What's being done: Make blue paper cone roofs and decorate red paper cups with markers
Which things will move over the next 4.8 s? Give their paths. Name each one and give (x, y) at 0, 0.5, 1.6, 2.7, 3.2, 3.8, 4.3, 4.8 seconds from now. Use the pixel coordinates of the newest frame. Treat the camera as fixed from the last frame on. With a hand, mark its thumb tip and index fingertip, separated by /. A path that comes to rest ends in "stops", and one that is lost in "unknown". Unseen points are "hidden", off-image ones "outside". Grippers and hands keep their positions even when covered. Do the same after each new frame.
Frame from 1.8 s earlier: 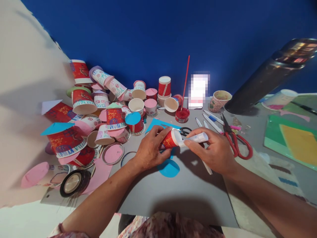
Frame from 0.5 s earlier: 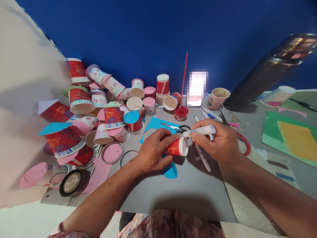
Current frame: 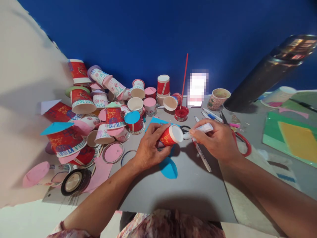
red paper cup: (171, 136) (172, 140) (156, 127) (170, 141) (176, 145) (175, 145) (174, 146) (173, 148)
blue paper cone roof: (169, 168) (169, 168) (169, 168) (184, 137) (186, 138) (183, 138) (173, 142) (172, 141)
white glue tube: (201, 130) (198, 134) (183, 140) hidden hidden hidden hidden (185, 156)
left hand: (169, 145)/(172, 125) (167, 148)/(176, 129) (160, 132)/(152, 119) (173, 151)/(170, 135) (182, 156)/(174, 135) (181, 156)/(168, 121) (181, 155)/(177, 127) (180, 153)/(167, 122)
right hand: (190, 130)/(193, 133) (188, 135)/(190, 136) (181, 141)/(180, 139) (191, 130)/(197, 135) (188, 136)/(187, 137) (184, 135)/(185, 136) (184, 144)/(182, 138) (179, 145)/(174, 132)

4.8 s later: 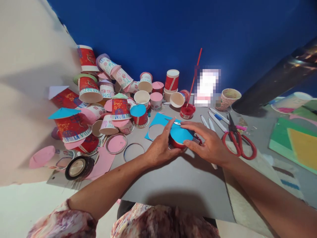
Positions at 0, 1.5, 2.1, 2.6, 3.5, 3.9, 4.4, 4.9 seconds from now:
left hand: (184, 149)/(173, 118) (176, 140)/(175, 119) (174, 129)/(167, 139) (175, 128)/(168, 136) (176, 129)/(169, 137) (176, 128)/(170, 136) (176, 129)/(169, 135) (175, 129)/(169, 140)
right hand: (184, 141)/(180, 128) (197, 126)/(192, 119) (187, 133)/(182, 128) (187, 133)/(181, 126) (187, 135)/(181, 125) (185, 134)/(184, 122) (185, 137)/(183, 128) (186, 136)/(184, 127)

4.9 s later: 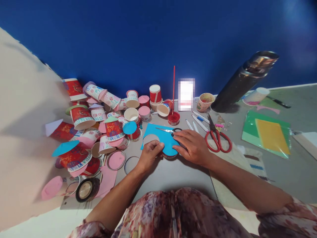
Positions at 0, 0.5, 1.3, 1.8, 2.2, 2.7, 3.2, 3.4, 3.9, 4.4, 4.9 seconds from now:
left hand: (164, 143)/(161, 151) (168, 149)/(163, 155) (168, 148)/(162, 153) (169, 152)/(169, 139) (170, 153)/(169, 138) (170, 153)/(168, 139) (160, 139)/(162, 134) (162, 136)/(166, 131) (165, 135)/(167, 129) stops
right hand: (174, 147)/(171, 139) (174, 146)/(171, 140) (173, 153)/(173, 140) (173, 153)/(174, 139) (174, 153)/(171, 140) (174, 152)/(171, 140) (181, 127)/(176, 127) (174, 128)/(170, 129) (171, 131)/(166, 130) (172, 129)/(167, 129) (172, 134)/(167, 127)

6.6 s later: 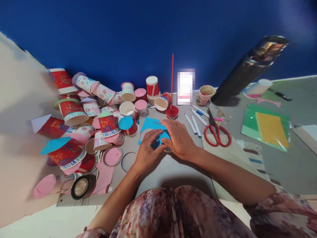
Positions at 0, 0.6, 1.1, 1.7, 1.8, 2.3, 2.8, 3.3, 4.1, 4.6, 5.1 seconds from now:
red paper cup: (167, 150) (167, 150) (169, 150) (163, 145) (161, 145) (159, 145) (159, 145) (161, 147) stops
left hand: (167, 144)/(164, 132) (167, 143)/(163, 131) (172, 151)/(162, 129) (167, 143)/(153, 126) (165, 143)/(150, 126) (164, 143)/(148, 126) (165, 142)/(150, 126) (163, 144)/(157, 128) (162, 145)/(157, 129) (160, 140)/(157, 128) (155, 138)/(155, 127)
right hand: (161, 139)/(159, 121) (160, 143)/(158, 121) (182, 116)/(174, 116) (170, 132)/(166, 121) (167, 138)/(165, 120) (164, 141)/(162, 123) (169, 138)/(162, 124) (166, 140)/(159, 125) (165, 139)/(158, 125) stops

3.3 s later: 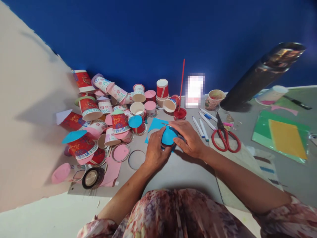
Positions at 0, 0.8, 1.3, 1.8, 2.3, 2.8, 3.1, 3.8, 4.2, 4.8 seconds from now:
red paper cup: (168, 145) (167, 144) (170, 145) (169, 145) (169, 145) (169, 145) (169, 145) (168, 141) (164, 138) (172, 125)
blue paper cone roof: (168, 136) (168, 135) (167, 135) (168, 135) (168, 135) (169, 135) (169, 135) (164, 132) (156, 126) (165, 114)
left hand: (170, 144)/(165, 128) (170, 144)/(166, 128) (167, 139)/(165, 127) (163, 136)/(163, 126) (162, 133)/(162, 127) (162, 132)/(163, 127) (162, 132)/(165, 127) (169, 139)/(154, 122) (157, 134)/(151, 122) (163, 139)/(157, 128)
right hand: (174, 139)/(168, 124) (172, 139)/(167, 125) (172, 137)/(165, 126) (173, 137)/(166, 125) (174, 131)/(169, 122) (173, 125)/(170, 121) (172, 125)/(169, 121) (179, 125)/(176, 123) (173, 139)/(169, 136) (177, 128)/(177, 138)

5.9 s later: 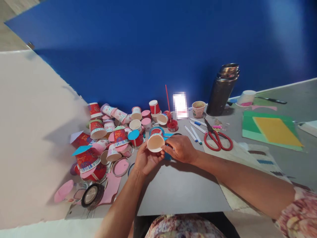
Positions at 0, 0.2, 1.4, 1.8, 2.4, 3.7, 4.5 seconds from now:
red paper cup: (156, 141) (157, 141) (151, 144) (129, 138) (77, 116) (89, 120) (89, 120)
blue paper cone roof: (157, 130) (155, 129) (144, 137) (118, 131) (71, 110) (83, 116) (83, 116)
left hand: (151, 140)/(157, 142) (152, 141)/(160, 144) (154, 147)/(149, 142) (126, 139)/(125, 134) (82, 116)/(80, 120) (171, 155)/(175, 153) (175, 158)/(175, 160)
right hand: (160, 146)/(167, 148) (162, 145)/(169, 149) (168, 145)/(167, 144) (167, 146)/(167, 146) (167, 143)/(165, 145) (178, 120)/(175, 126) (171, 144)/(178, 143)

